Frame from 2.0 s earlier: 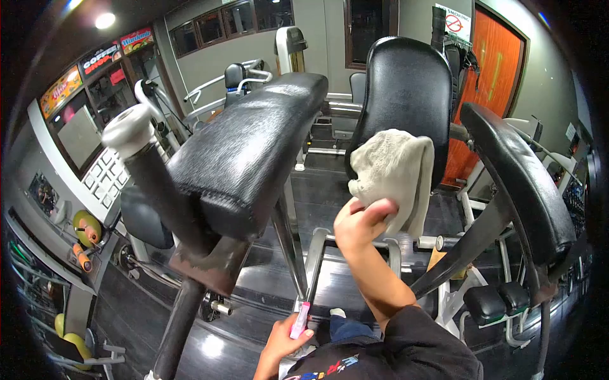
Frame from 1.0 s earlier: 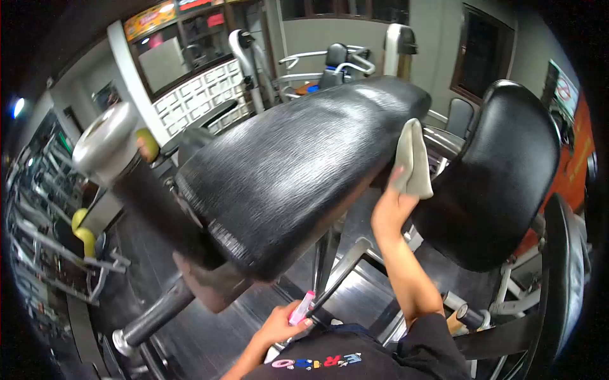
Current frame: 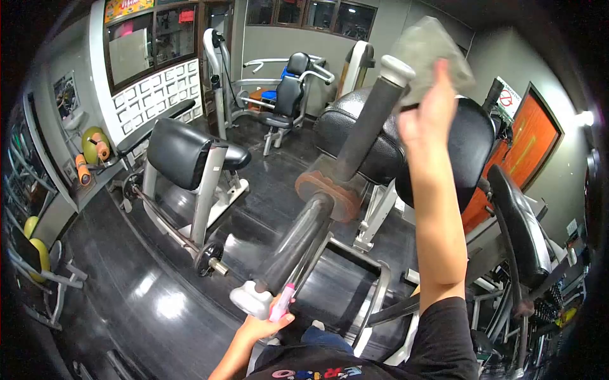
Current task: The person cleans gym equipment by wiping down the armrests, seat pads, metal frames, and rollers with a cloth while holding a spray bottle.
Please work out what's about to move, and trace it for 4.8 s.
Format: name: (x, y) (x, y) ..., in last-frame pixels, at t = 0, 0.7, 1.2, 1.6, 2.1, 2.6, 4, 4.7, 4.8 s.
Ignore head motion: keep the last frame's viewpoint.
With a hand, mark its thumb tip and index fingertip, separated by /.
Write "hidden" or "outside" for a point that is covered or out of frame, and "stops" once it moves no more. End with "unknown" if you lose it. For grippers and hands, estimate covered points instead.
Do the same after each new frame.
grey cleaning cloth: (426, 59) (283, 170) (331, 281) (327, 317) (341, 318) (345, 324) (351, 334) (334, 332) (334, 332)
pink and white spray bottle: (281, 305) (262, 320) (254, 318) (289, 310) (310, 299) (323, 338) (312, 362) (333, 305) (317, 305)
left hand: (294, 318)/(291, 301) (276, 329)/(269, 312) (269, 326)/(263, 310) (303, 325)/(303, 307) (331, 317)/(322, 286) (353, 351)/(333, 315) (339, 366)/(305, 321) (367, 310)/(347, 286) (348, 312)/(333, 294)
right hand: (443, 60)/(431, 52) (311, 171)/(298, 157) (337, 271)/(333, 269) (334, 312)/(328, 313) (345, 315)/(342, 313) (351, 319)/(346, 319) (357, 329)/(351, 328) (340, 330)/(337, 326) (339, 328)/(336, 323)

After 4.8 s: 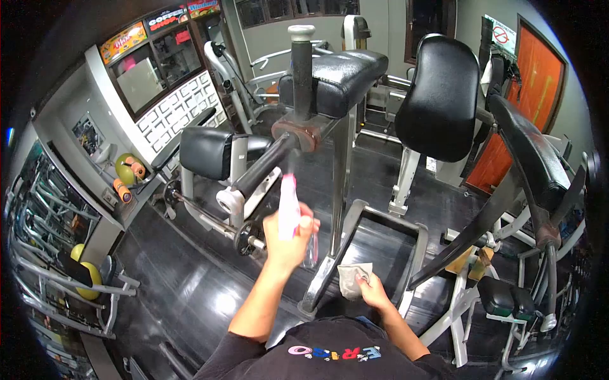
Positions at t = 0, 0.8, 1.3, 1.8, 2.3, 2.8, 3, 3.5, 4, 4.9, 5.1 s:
grey cleaning cloth: (353, 280) (285, 95) (226, 43) (264, 112) (331, 114) (290, 25) (296, 16) (330, 144) (312, 183) (357, 166) (310, 142)
pink and white spray bottle: (291, 217) (286, 283) (269, 285) (271, 287) (260, 284) (273, 288) (272, 285) (259, 282) (257, 284) (259, 271) (260, 268)
left hand: (311, 216)/(311, 213) (300, 289)/(300, 273) (278, 291)/(283, 279) (278, 295)/(284, 284) (265, 292)/(272, 283) (278, 299)/(283, 287) (277, 296)/(283, 286) (266, 291)/(270, 282) (265, 294)/(269, 283) (268, 280)/(273, 270) (269, 275)/(275, 266)
right hand: (357, 276)/(356, 272) (305, 113)/(285, 97) (246, 50)/(242, 41) (275, 109)/(276, 104) (342, 96)/(343, 76) (286, 21)/(294, 15) (300, 19)/(302, 11) (333, 151)/(328, 136) (312, 186)/(311, 168) (354, 173)/(360, 161) (317, 159)/(308, 134)

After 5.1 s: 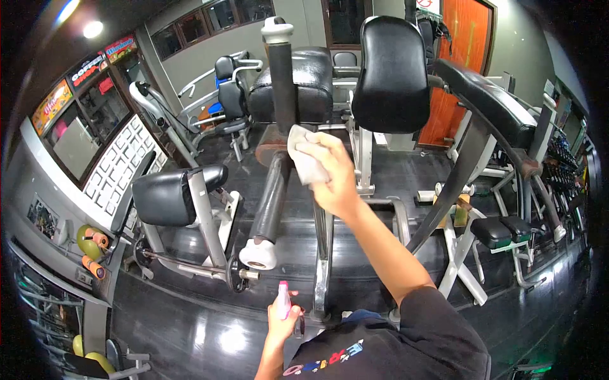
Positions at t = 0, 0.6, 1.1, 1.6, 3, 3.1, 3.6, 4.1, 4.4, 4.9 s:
grey cleaning cloth: (306, 157) (338, 158) (355, 188) (367, 232) (254, 169) (245, 163) (255, 189) (268, 176) (312, 315) (266, 250)
pink and white spray bottle: (285, 303) (288, 302) (299, 283) (292, 298) (210, 299) (208, 303) (201, 299) (201, 302) (208, 301) (233, 310)
left hand: (299, 306)/(296, 294) (300, 300)/(292, 288) (322, 286)/(304, 267) (313, 304)/(301, 273) (213, 307)/(229, 294) (209, 308)/(225, 296) (201, 304)/(217, 290) (200, 308)/(217, 293) (209, 308)/(225, 293) (234, 320)/(252, 305)
right hand: (317, 172)/(305, 148) (345, 143)/(337, 143) (365, 180)/(356, 172) (370, 224)/(365, 217) (263, 166)/(266, 157) (249, 160)/(257, 153) (260, 193)/(266, 178) (272, 181)/(272, 163) (306, 329)/(328, 287) (267, 270)/(241, 256)

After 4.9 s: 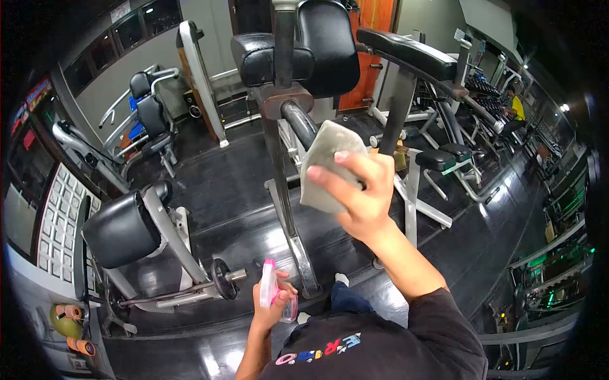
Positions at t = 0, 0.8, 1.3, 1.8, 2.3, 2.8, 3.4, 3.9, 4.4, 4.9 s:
grey cleaning cloth: (331, 163) (351, 178) (415, 204) (464, 210) (480, 183) (489, 180) (492, 159) (496, 54) (469, 84) (461, 85)
pink and white spray bottle: (273, 288) (294, 289) (381, 237) (441, 171) (456, 104) (460, 86) (468, 110) (441, 149) (410, 149) (407, 150)
left hand: (285, 294)/(286, 275) (310, 291)/(300, 277) (394, 237)/(384, 230) (453, 177)/(443, 172) (469, 108)/(459, 107) (472, 90)/(462, 86) (481, 114)/(462, 103) (452, 153)/(443, 150) (420, 152)/(413, 148) (418, 152)/(411, 151)
right hand: (328, 193)/(315, 174) (355, 196)/(350, 180) (424, 197)/(419, 194) (472, 205)/(467, 204) (488, 183)/(488, 182) (496, 180)/(495, 180) (498, 156)/(496, 156) (499, 60)/(499, 49) (474, 83)/(464, 78) (470, 90)/(459, 82)

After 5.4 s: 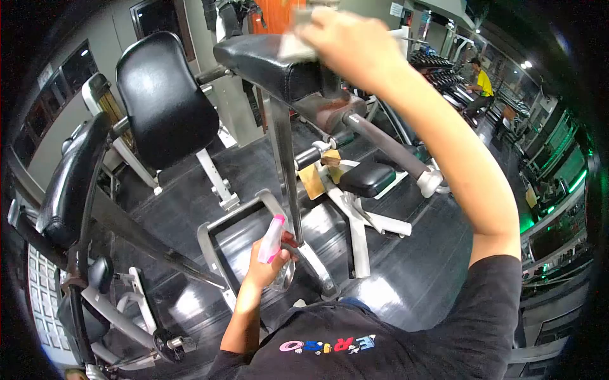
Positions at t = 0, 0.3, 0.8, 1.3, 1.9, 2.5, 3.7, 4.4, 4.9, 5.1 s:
grey cleaning cloth: (299, 42) (316, 98) (453, 149) (403, 251) (377, 220) (349, 169) (346, 126) (353, 114) (353, 130) (345, 111)
pink and white spray bottle: (273, 245) (261, 258) (277, 260) (326, 210) (339, 240) (298, 269) (288, 224) (309, 220) (289, 227) (304, 228)
left hand: (289, 252)/(288, 233) (274, 266)/(274, 242) (294, 270)/(291, 236) (347, 212)/(337, 206) (361, 251)/(349, 229) (321, 278)/(301, 248) (298, 231)/(306, 234) (323, 232)/(327, 213) (302, 236)/(309, 222) (318, 236)/(320, 230)
right hand: (324, 44)/(316, 37) (329, 100)/(325, 91) (459, 126)/(449, 112) (412, 239)/(406, 231) (394, 196)/(387, 188) (374, 150)/(350, 144) (370, 165)/(359, 143) (359, 148)/(356, 137) (359, 128)/(354, 112) (355, 138)/(346, 127)

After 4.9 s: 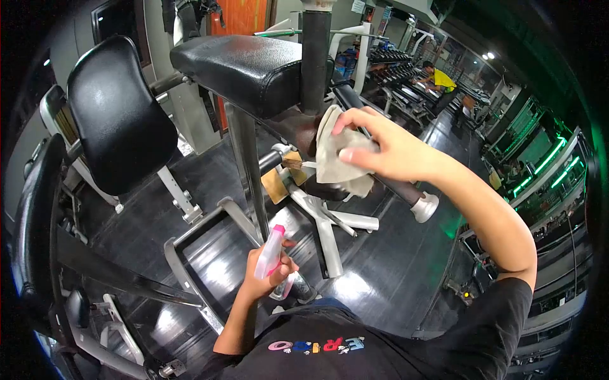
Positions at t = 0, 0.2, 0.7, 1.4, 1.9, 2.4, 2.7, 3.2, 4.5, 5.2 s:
grey cleaning cloth: (341, 152) (330, 131) (421, 179) (406, 203) (415, 197) (395, 217) (369, 219) (348, 254) (418, 253) (421, 273)
pink and white spray bottle: (271, 256) (287, 255) (289, 271) (335, 295) (336, 324) (290, 320) (276, 311) (294, 287) (417, 258) (417, 280)
left hand: (288, 267)/(291, 247) (304, 265)/(303, 254) (312, 276)/(299, 252) (357, 292)/(336, 278) (357, 314)/(329, 304) (313, 320)/(293, 301) (300, 317)/(285, 297) (316, 293)/(301, 275) (429, 269)/(417, 258) (423, 291)/(417, 275)
right hand: (348, 151)/(340, 130) (343, 161)/(332, 149) (432, 182)/(407, 148) (409, 236)/(416, 214) (420, 215)/(434, 209) (385, 236)/(406, 226) (374, 228)/(379, 225) (360, 252)/(354, 238) (415, 256)/(408, 256) (417, 284)/(417, 272)

